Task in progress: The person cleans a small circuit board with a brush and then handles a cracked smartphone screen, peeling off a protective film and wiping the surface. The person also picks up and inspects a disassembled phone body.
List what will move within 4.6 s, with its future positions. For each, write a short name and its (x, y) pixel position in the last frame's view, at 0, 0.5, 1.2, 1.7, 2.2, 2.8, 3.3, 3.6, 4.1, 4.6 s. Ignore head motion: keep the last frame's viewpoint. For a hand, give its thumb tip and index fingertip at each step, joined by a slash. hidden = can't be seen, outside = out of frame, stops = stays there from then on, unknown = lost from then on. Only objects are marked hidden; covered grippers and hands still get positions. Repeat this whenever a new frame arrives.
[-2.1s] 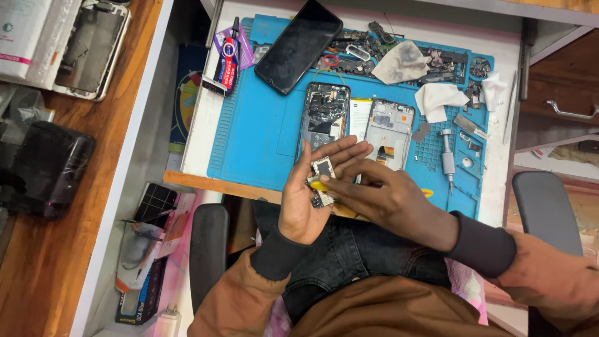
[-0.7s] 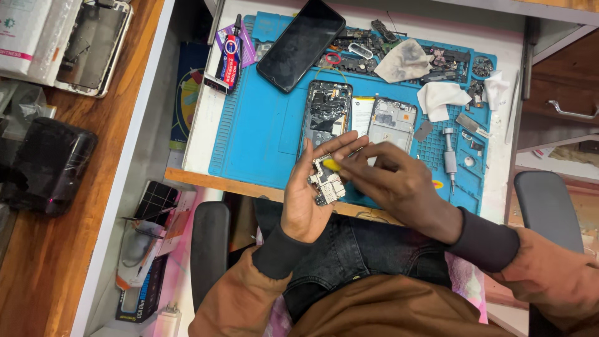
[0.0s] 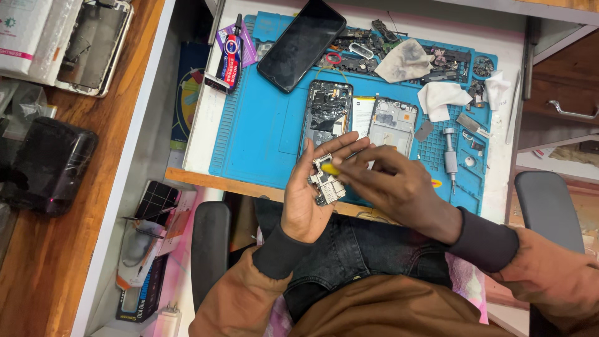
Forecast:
small phone circuit board: (327, 181) (325, 182) (332, 189) (327, 179) (339, 138) (348, 158) (336, 153) (328, 157) (338, 163) (334, 165)
yellow and pink toothbrush: (381, 176) (377, 178) (377, 184) (371, 194) (379, 180) (390, 163) (393, 171) (395, 175) (389, 178) (382, 181)
left hand: (302, 139)/(355, 134) (302, 139)/(354, 135) (309, 143)/(363, 141) (292, 143)/(361, 147) (309, 99)/(358, 104) (309, 118)/(370, 120) (302, 128)/(362, 126) (292, 125)/(344, 119) (311, 128)/(357, 120) (300, 125)/(350, 123)
right hand: (345, 185)/(337, 164) (346, 188)/(335, 171) (346, 184)/(333, 159) (344, 203)/(320, 184) (359, 178)/(341, 161) (368, 151)/(353, 133) (350, 177)/(331, 157) (371, 172)/(344, 149) (358, 175)/(333, 155) (353, 190)/(332, 176)

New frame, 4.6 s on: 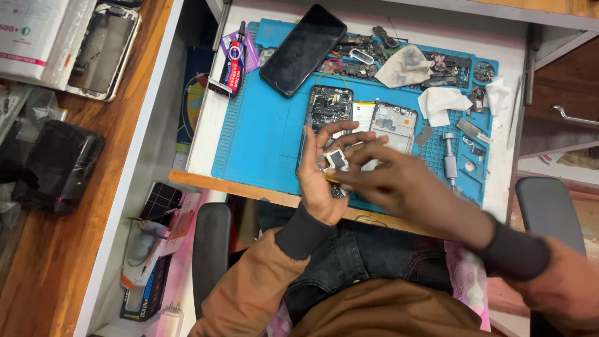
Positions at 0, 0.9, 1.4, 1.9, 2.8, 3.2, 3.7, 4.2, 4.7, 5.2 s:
small phone circuit board: (335, 168) (342, 178) (312, 162) (311, 140) (338, 148) (362, 149) (349, 155) (307, 139) (307, 145) (307, 145)
yellow and pink toothbrush: (382, 185) (392, 178) (400, 171) (394, 193) (401, 164) (396, 174) (403, 170) (463, 138) (508, 141) (509, 140)
left hand: (301, 129)/(351, 128) (307, 123)/(360, 117) (272, 117)/(304, 112) (300, 120)/(300, 110) (313, 129)/(339, 130) (326, 136)/(367, 123) (317, 135)/(362, 118) (275, 124)/(309, 100) (275, 126)/(312, 108) (277, 128)/(309, 105)
right hand: (353, 194)/(331, 180) (358, 188)/(342, 173) (375, 194)/(354, 177) (367, 197)/(350, 176) (371, 163)/(365, 133) (364, 169)/(357, 150) (369, 155)/(367, 135) (461, 101)/(459, 69) (510, 102)/(522, 84) (440, 157)/(464, 159)

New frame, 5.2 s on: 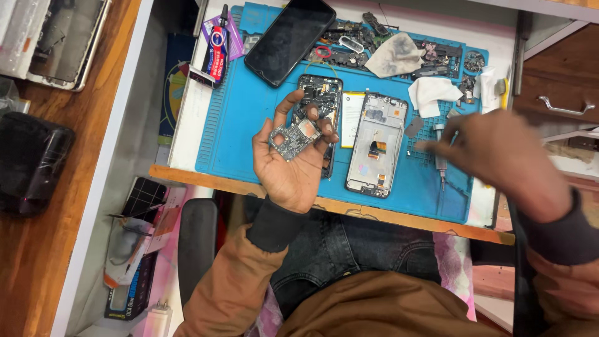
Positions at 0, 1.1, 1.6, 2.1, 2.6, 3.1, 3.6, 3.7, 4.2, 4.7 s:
tiny white scrap of adhesive film: hidden hidden hidden (414, 108) hidden hidden hidden hidden hidden (391, 190)
left hand: (264, 120)/(297, 96) (255, 111)/(298, 100) (261, 110)/(305, 99) (264, 110)/(306, 101) (265, 108)/(306, 101) (267, 107)/(309, 101) (267, 107)/(309, 101) (266, 107)/(308, 101) (266, 107)/(306, 101) (263, 110)/(303, 104)
right hand: (430, 149)/(453, 150) (373, 175)/(368, 170) (376, 182)/(376, 170) (421, 111)/(411, 103) (546, 56)/(537, 56) (545, 91)/(537, 95) (548, 102)/(537, 110) (554, 103)/(541, 112) (504, 140)/(491, 153) (389, 186)/(400, 205)

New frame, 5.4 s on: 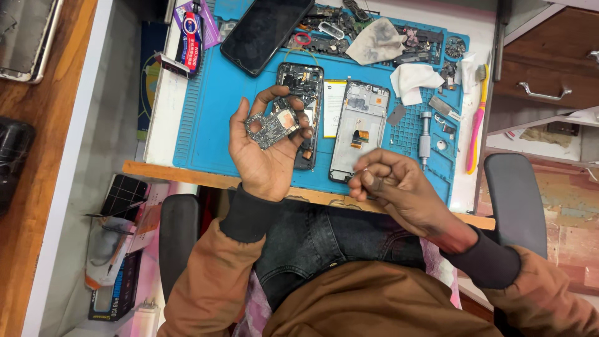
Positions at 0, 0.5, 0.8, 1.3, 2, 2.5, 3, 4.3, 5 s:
tiny white scrap of adhesive film: hidden hidden hidden (365, 171) hidden hidden (382, 170) hidden hidden
right hand: (365, 174)/(356, 172) (386, 162)/(394, 195) (370, 181)/(368, 192) (373, 167)/(352, 159) (390, 164)/(388, 177) (373, 176)/(383, 183) (373, 175)/(384, 184) (370, 185)/(365, 192) (391, 171)/(393, 196)

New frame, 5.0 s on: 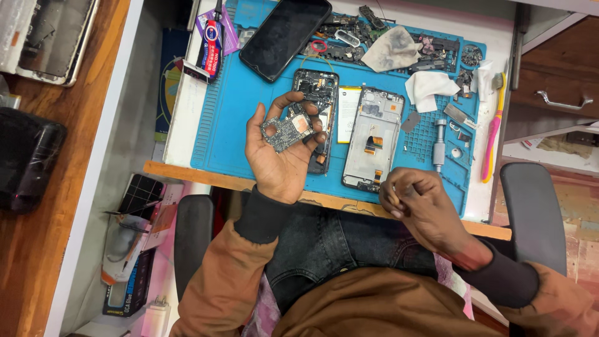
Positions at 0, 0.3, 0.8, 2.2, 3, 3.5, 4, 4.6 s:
tiny white scrap of adhesive film: hidden (392, 192) hidden hidden hidden hidden (367, 197) (365, 229)
right hand: (404, 178)/(406, 203) (392, 182)/(401, 205) (379, 187)/(364, 177) (552, 98)/(552, 101) (556, 95)/(548, 89) (522, 113)/(502, 99) (395, 198)/(358, 173) (377, 231)/(354, 210)

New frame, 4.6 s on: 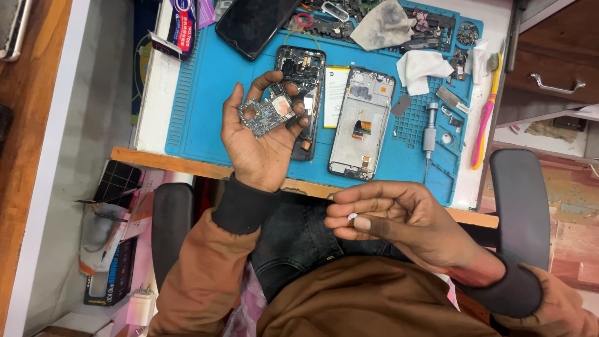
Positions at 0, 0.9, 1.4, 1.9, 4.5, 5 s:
tiny white scrap of adhesive film: (352, 217) (384, 224) hidden hidden hidden hidden
right hand: (364, 219)/(341, 198) (398, 216)/(389, 224) (571, 92)/(559, 103) (570, 57)/(575, 54) unknown

